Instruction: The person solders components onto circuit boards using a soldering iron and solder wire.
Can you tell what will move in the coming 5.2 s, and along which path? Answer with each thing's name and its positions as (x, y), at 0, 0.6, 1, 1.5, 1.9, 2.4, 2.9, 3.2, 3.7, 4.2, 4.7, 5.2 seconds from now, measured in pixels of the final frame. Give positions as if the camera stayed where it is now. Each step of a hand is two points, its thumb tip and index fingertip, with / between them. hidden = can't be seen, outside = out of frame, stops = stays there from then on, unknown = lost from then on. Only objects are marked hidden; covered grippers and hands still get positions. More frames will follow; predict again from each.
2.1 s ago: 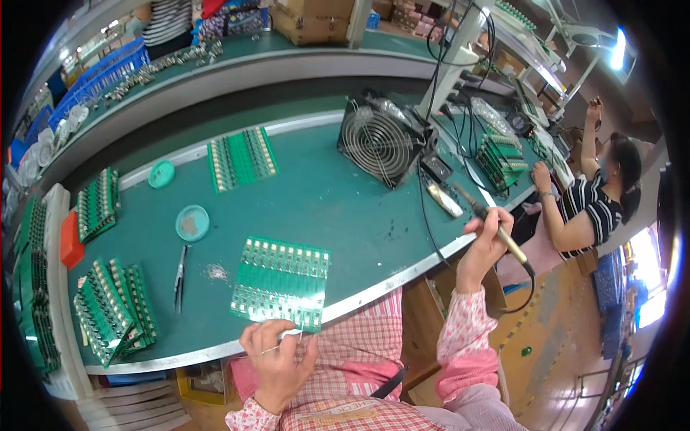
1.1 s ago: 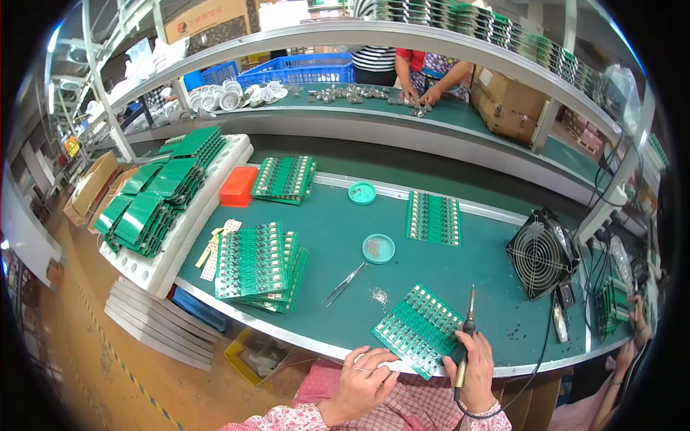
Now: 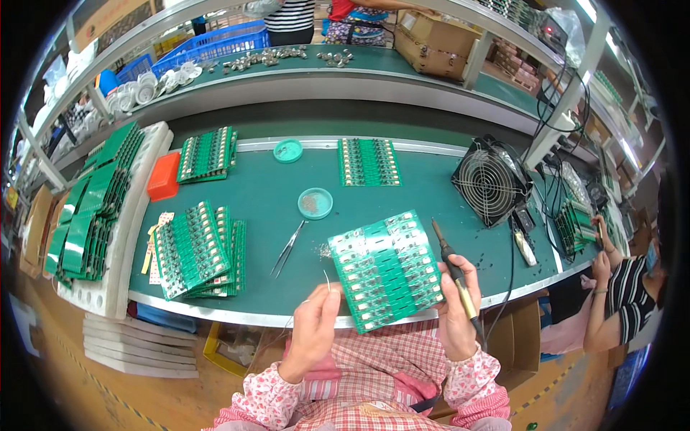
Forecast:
soldering iron: (456, 276) (449, 279) (447, 279) (447, 280) (446, 279) (447, 279) (449, 280) (450, 280) (448, 281) (447, 285) stops
solder wire: (327, 282) (331, 258) (330, 262) (333, 264) (333, 263) (334, 263) (334, 258) stops
left hand: (335, 294)/(345, 293) (337, 267)/(347, 265) (340, 274)/(350, 273) (343, 275)/(354, 274) (344, 276)/(354, 274) (343, 275)/(354, 274) (342, 268)/(354, 270) (342, 267)/(353, 271) (339, 266)/(352, 268) (334, 265)/(348, 263) stops
right hand: (446, 276)/(449, 259) (431, 285)/(443, 267) (432, 283)/(441, 267) (431, 282)/(440, 267) (432, 282)/(440, 267) (431, 283)/(439, 268) (436, 280)/(441, 267) (437, 280)/(442, 266) (434, 283)/(442, 268) (424, 292)/(439, 275) (418, 295)/(436, 277) (417, 296)/(434, 277)

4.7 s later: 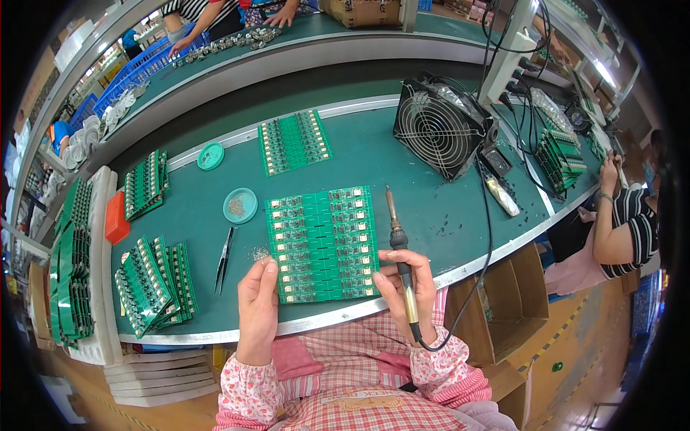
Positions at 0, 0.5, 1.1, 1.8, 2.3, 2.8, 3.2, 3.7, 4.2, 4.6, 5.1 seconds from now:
soldering iron: (403, 264) (402, 265) (401, 267) (395, 272) (446, 299) (466, 334) (464, 338) (457, 338) (451, 348) (458, 348) (439, 330)
solder wire: (263, 255) (264, 255) (263, 257) (261, 259) (318, 230) (317, 343) (335, 343) (337, 337) (336, 337) (335, 357) (304, 353)
green circuit board panel: (322, 246) (322, 245) (322, 247) (318, 250) (338, 288) (348, 281) stops
left hand: (270, 263)/(284, 256) (269, 264)/(284, 256) (268, 266)/(282, 256) (267, 269)/(277, 259) (320, 250)/(323, 249) (363, 334)/(355, 338) (378, 337)/(371, 338) (378, 333)/(374, 332) (376, 333)/(372, 332) (379, 351)/(373, 354) (346, 354)/(341, 359)
right hand: (373, 279)/(389, 255) (371, 280)/(386, 256) (372, 280)/(386, 259) (369, 282)/(381, 270) (423, 302)/(437, 291) (459, 331)/(458, 322) (454, 337)/(450, 333) (445, 338)/(441, 334) (437, 351)/(438, 341) (441, 350)/(441, 340) (405, 339)/(415, 329)

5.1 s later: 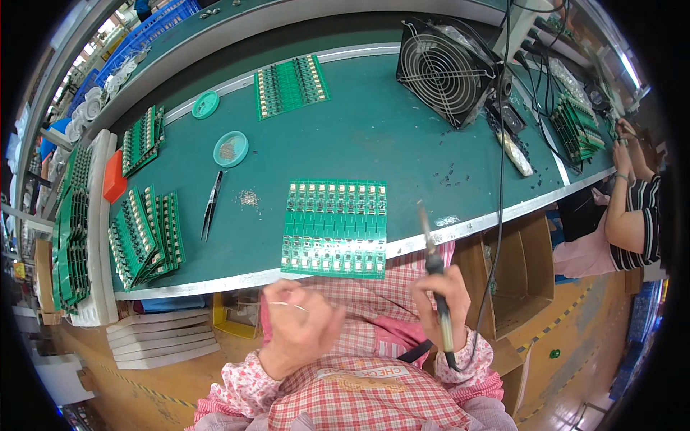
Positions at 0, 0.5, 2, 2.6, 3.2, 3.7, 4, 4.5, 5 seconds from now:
soldering iron: (439, 291) (421, 256) (389, 213) (383, 215) (386, 216) (392, 210) (370, 220) (409, 196) (394, 208)
solder wire: (289, 305) (274, 215) (272, 73) (261, 70) (108, 229) (111, 231) (199, 200) hidden hidden
green circuit board panel: (335, 228) (331, 223) (295, 85) (283, 89) stops
green circuit board panel: (133, 237) (133, 237) (133, 237) (133, 237) (133, 237) (133, 238) (231, 220) (355, 222) (342, 222)
left hand: (334, 310)/(328, 315) (335, 277)/(320, 193) (326, 78)/(260, 80) (318, 80)/(259, 81) (158, 207)/(119, 203) (158, 211)/(125, 203) (287, 199)/(219, 151) (147, 277)/(219, 241) outside
right hand: (401, 298)/(412, 286) (390, 270)/(415, 242) (369, 222)/(373, 200) (367, 224)/(369, 203) (371, 224)/(371, 205) (381, 218)/(380, 200) (336, 258)/(367, 184) (392, 215)/(399, 171) (383, 217)/(384, 186)

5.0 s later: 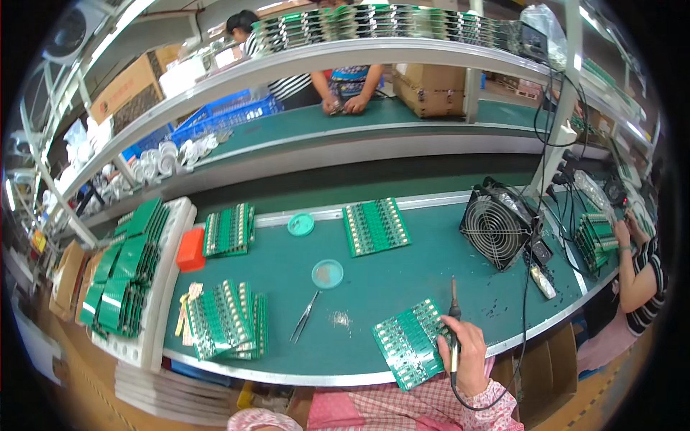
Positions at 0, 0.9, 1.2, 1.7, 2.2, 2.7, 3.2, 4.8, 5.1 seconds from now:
soldering iron: (454, 334) (458, 336) (464, 329) (453, 333) (461, 332) (453, 367) (430, 377) (450, 330) (449, 331)
solder wire: hidden (369, 351) (310, 340) (330, 359) (339, 363) (342, 362) (349, 361) stops
left hand: outside (397, 362)/(391, 361) (344, 333)/(342, 340) (372, 355)/(362, 365) (377, 363)/(363, 374) (378, 363)/(367, 372) (384, 361)/(373, 368) stops
right hand: (444, 340)/(450, 319) (445, 349)/(446, 344) (446, 341)/(448, 332) (432, 349)/(441, 326) (444, 341)/(449, 321) (436, 368)/(443, 357) (415, 375)/(416, 366) (447, 320)/(444, 329) (447, 321)/(444, 331)

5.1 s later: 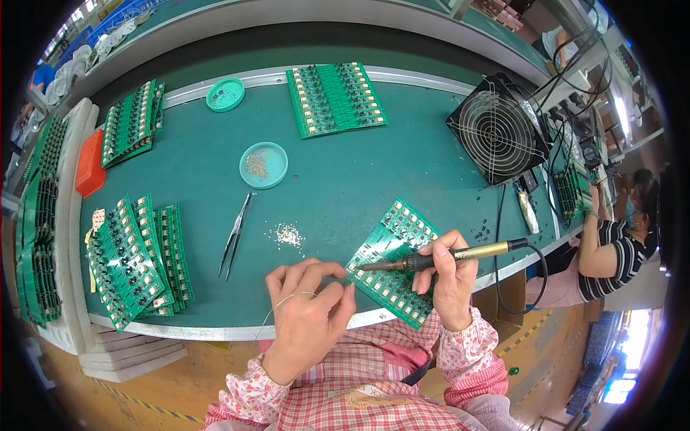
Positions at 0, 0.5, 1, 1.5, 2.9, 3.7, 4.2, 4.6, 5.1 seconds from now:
soldering iron: (437, 258) (450, 259) (408, 265) (404, 291) (426, 331) (394, 343) (418, 340) (425, 340) (408, 345)
solder wire: (296, 293) (294, 287) (300, 303) (294, 325) (302, 305) (306, 304) (302, 304) (310, 306) (310, 307)
left hand: (346, 291)/(336, 301) (344, 288)/(333, 298) (353, 300)/(350, 290) (346, 315)/(336, 317) (342, 305)/(333, 315) (344, 303)/(336, 309) (342, 304)/(334, 310) (349, 308)/(342, 313) (348, 307)/(343, 310)
right hand: (436, 244)/(427, 255) (451, 249)/(442, 256) (389, 279)/(393, 260) (398, 313)/(392, 301) (401, 324)/(412, 315) (382, 331)/(384, 326) (398, 335)/(404, 329) (404, 331)/(413, 324) (388, 335)/(394, 329)

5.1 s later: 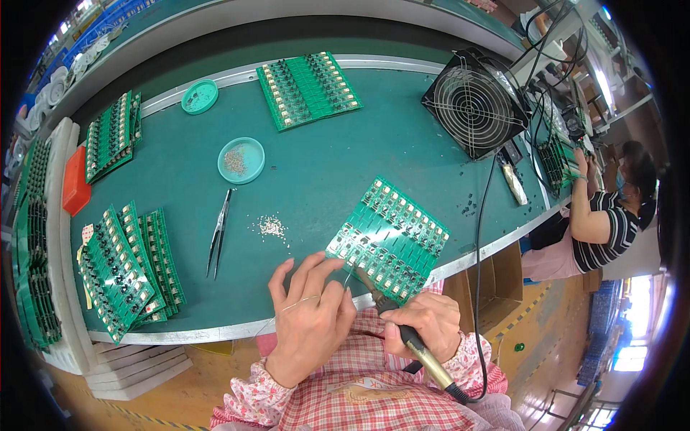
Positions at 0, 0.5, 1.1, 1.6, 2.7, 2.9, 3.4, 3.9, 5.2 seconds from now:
soldering iron: (404, 329) (386, 335) (441, 257) (436, 246) (438, 316) (433, 323) (421, 326) (415, 340) (449, 273)
right hand: (383, 320)/(388, 314) (375, 328)/(378, 320) (436, 241)/(430, 250) (430, 232)/(425, 242) (416, 308)/(422, 302) (410, 315)/(417, 309) (402, 317)/(411, 314) (397, 330)/(401, 323) (446, 258)/(440, 264)

